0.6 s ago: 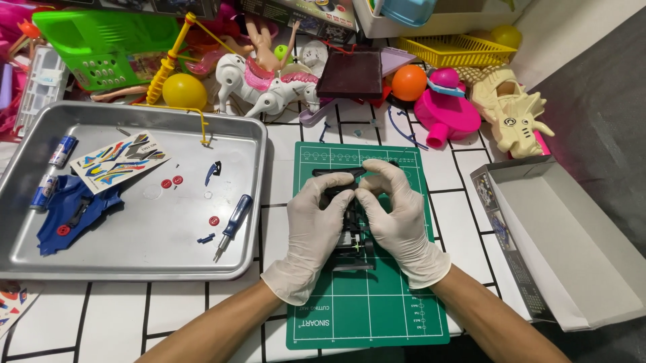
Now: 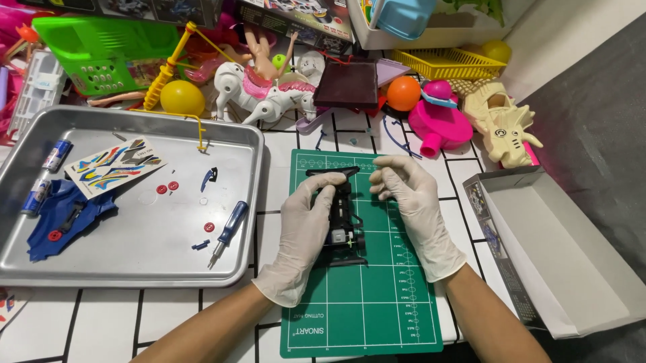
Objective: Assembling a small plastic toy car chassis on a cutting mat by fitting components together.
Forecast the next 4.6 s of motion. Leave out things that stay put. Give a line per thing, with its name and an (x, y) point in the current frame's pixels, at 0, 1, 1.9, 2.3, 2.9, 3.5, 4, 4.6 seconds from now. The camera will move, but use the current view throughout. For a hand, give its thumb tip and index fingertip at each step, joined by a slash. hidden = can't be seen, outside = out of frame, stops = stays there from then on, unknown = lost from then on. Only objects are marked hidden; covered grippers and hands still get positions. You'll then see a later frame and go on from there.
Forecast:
black toy car chassis: (341, 218) (354, 218) (354, 220) (355, 219) (357, 222) (363, 222) (362, 224) (358, 220)
left hand: (333, 189)/(341, 175) (350, 191)/(349, 186) (354, 193)/(354, 187) (349, 193)/(345, 188) (356, 196)/(345, 187) stops
right hand: (382, 169)/(377, 160) (363, 188)/(363, 188) (362, 191)/(361, 197) (361, 190)/(361, 198) (366, 189)/(369, 202) (372, 191)/(370, 196) (371, 192)/(367, 195) (355, 203)/(364, 171)

